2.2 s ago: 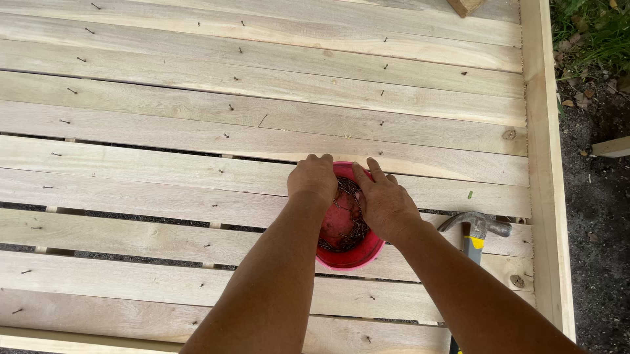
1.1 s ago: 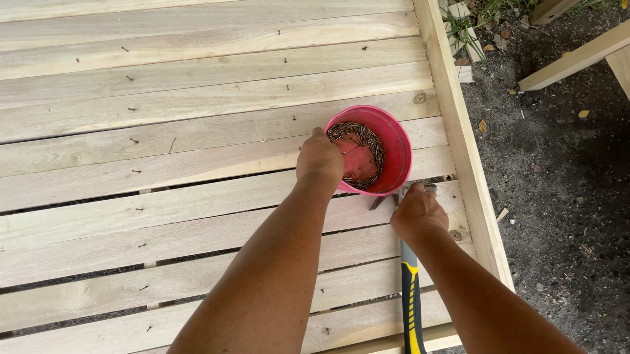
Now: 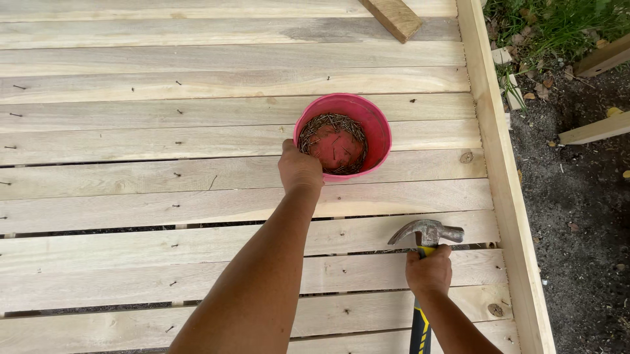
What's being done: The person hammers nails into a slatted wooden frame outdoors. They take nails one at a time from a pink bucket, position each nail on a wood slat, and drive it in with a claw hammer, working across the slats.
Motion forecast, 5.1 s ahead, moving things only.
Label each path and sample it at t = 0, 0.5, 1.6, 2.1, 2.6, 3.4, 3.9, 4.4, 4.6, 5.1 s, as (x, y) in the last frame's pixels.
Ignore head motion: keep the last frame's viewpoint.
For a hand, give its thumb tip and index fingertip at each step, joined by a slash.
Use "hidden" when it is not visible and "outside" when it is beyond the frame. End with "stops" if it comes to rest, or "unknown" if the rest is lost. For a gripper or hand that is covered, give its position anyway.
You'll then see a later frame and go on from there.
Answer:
pink bucket of nails: (343, 137) (293, 120) (425, 138) (430, 113) (437, 47) (258, 20) (211, 14) stops
claw hammer with grey and yellow handle: (424, 287) (383, 232) (537, 216) (522, 162) (527, 84) (368, 2) outside outside outside outside
left hand: (305, 161)/(300, 149) (276, 159)/(238, 138) (407, 179)/(367, 169) (407, 154)/(366, 147) (422, 100)/(382, 104) (283, 72)/(257, 96) (260, 51)/(232, 86) (347, 10)/(325, 18) (339, 23)/(319, 27) (322, 19)/(300, 37)
right hand: (416, 252)/(436, 253) (372, 183)/(374, 196) (477, 172)/(488, 169) (463, 123)/(472, 121) (458, 64)/(466, 66) (339, 20)/(348, 20) (290, 7)/(292, 5) (263, 2)/outside outside (274, 1)/outside

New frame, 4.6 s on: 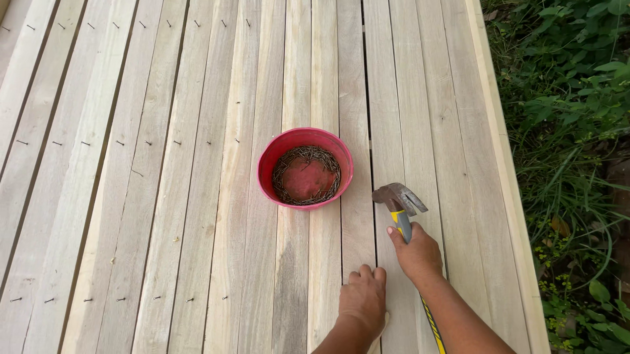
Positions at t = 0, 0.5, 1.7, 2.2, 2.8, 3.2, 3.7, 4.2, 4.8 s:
claw hammer with grey and yellow handle: (413, 256) (405, 264) (375, 259) (377, 259) (383, 260) (384, 277) (349, 319) (350, 311) (350, 312)
small metal nail: hidden hidden hidden hidden (289, 167) (241, 227) (256, 267) (259, 283) (272, 280)
left hand: (375, 310)/(371, 284) (350, 290)/(335, 260) (297, 180)/(288, 163) (296, 180)/(300, 176) (277, 176)/(285, 168) (237, 231)/(241, 226) (251, 269)/(255, 265) (261, 285)/(262, 282) (271, 283)/(273, 279)
right hand: (390, 229)/(405, 239) (383, 231)/(395, 246) (358, 233)/(371, 250) (361, 233)/(372, 251) (363, 244)/(375, 251) (367, 278)/(377, 291) (329, 323)/(344, 329) (332, 318)/(349, 323) (332, 318)/(348, 325)

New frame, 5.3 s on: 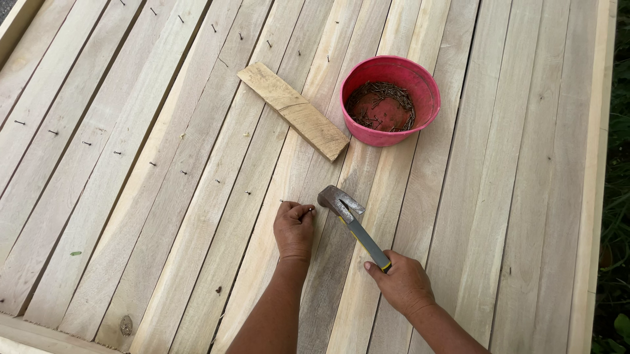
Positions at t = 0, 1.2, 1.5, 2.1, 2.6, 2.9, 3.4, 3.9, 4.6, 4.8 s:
claw hammer with grey and yellow handle: (384, 265) (387, 257) (388, 259) (394, 258) (385, 264) (388, 262) (415, 222) (403, 203) stops
left hand: (313, 211)/(313, 209) (308, 220)/(309, 222) (308, 220)/(309, 222) (310, 222)/(313, 223) (308, 222)/(313, 222) (309, 222)/(312, 222) (351, 212)/(303, 207) (347, 212)/(299, 209) (332, 210)/(298, 209) (306, 203)/(297, 207)
right hand: (364, 265)/(380, 279) (365, 257)/(381, 271) (370, 262)/(384, 271) (377, 262)/(391, 270) (365, 262)/(377, 266) (375, 268)/(383, 271) (401, 231)/(416, 231) (399, 207)/(404, 200) (398, 207)/(402, 203) (396, 208)/(398, 205)

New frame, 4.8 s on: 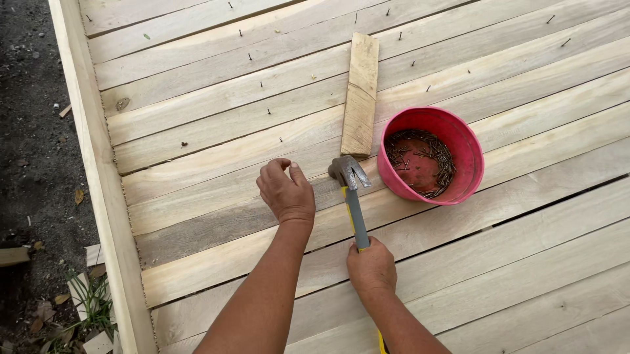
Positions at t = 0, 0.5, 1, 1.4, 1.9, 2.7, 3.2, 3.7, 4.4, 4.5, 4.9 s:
claw hammer with grey and yellow handle: (363, 246) (370, 222) (380, 228) (378, 202) (417, 206) (407, 209) (399, 226) (395, 236) (387, 236) (385, 236) (383, 228)
small metal nail: hidden hidden hidden hidden hidden (286, 188) (299, 196) stops
left hand: (298, 164)/(290, 160) (439, 167)/(441, 143) (443, 188)/(446, 186) (437, 169)/(445, 164) (430, 140)/(432, 136) (282, 186)/(282, 188) (300, 192)/(300, 191) (307, 192)/(305, 190) (304, 194)/(306, 189) (302, 194)/(305, 191) (295, 200)/(297, 199)
right hand: (353, 243)/(358, 246) (376, 234)/(385, 236) (378, 238)/(385, 221) (396, 225)/(398, 212) (411, 207)/(416, 206) (399, 217)/(406, 214) (384, 232)/(396, 231) (376, 242)/(388, 236) (367, 244)/(383, 246) (367, 245)/(384, 248) (358, 236)/(373, 242)

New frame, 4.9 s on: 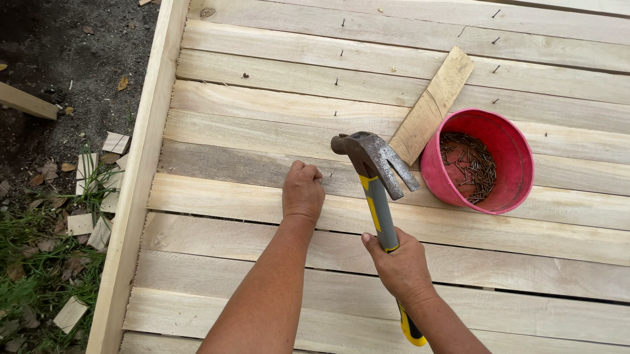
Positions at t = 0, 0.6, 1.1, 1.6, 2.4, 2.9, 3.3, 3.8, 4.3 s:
pink bucket of nails: (477, 161) (477, 161) (477, 161) (477, 161) (477, 161) (476, 158) (515, 135) (257, 139) (263, 160)
claw hammer with grey and yellow handle: (389, 241) (385, 246) (385, 244) (384, 243) (421, 223) (393, 187) (395, 179) (414, 227) (409, 224)
left hand: (317, 178)/(320, 178) (316, 180)/(320, 178) (318, 179)/(320, 178) (318, 180)/(319, 180) (327, 155)/(329, 156) (449, 198)/(457, 187) (460, 186)/(469, 191) (283, 179)/(281, 176) (288, 178)/(274, 139)
right hand: (362, 237)/(373, 250) (364, 245)/(375, 254) (366, 247)/(377, 256) (361, 243)/(373, 254) (409, 223)/(418, 223) (399, 227)/(416, 225) (401, 224)/(421, 215) (396, 220)/(406, 231) (390, 221)/(399, 230)

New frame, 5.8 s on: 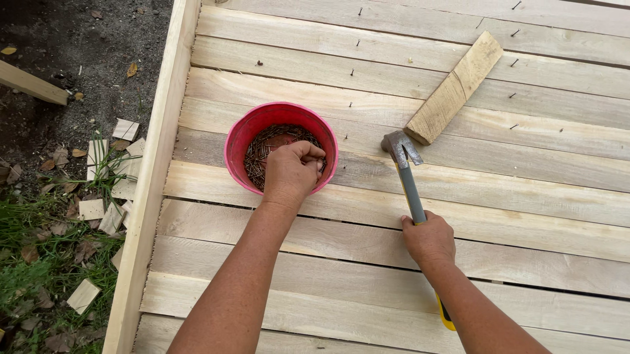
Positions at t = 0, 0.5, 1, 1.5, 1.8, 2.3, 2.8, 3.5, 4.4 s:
pink bucket of nails: (281, 150) (285, 153) (251, 120) stops
claw hammer with grey and yellow handle: (420, 222) (420, 222) (422, 225) (425, 224) (419, 241) (408, 258) (407, 261) (404, 262) (407, 253)
small metal nail: (321, 161) (324, 176) (327, 189) (336, 192) stops
left hand: (318, 164)/(324, 158) (339, 188)/(343, 185) (326, 189)/(325, 186) (336, 192)/(335, 194) (336, 192)/(335, 193) (335, 193)/(334, 191) (336, 194)/(335, 194) (333, 197)/(333, 195) (319, 202)/(320, 203)
right hand: (403, 218)/(413, 221) (400, 218)/(410, 228) (399, 218)/(411, 226) (399, 220)/(412, 235) (395, 239)/(409, 254) (386, 258)/(398, 268) (383, 261)/(397, 272) (380, 263)/(394, 273) (384, 254)/(397, 262)

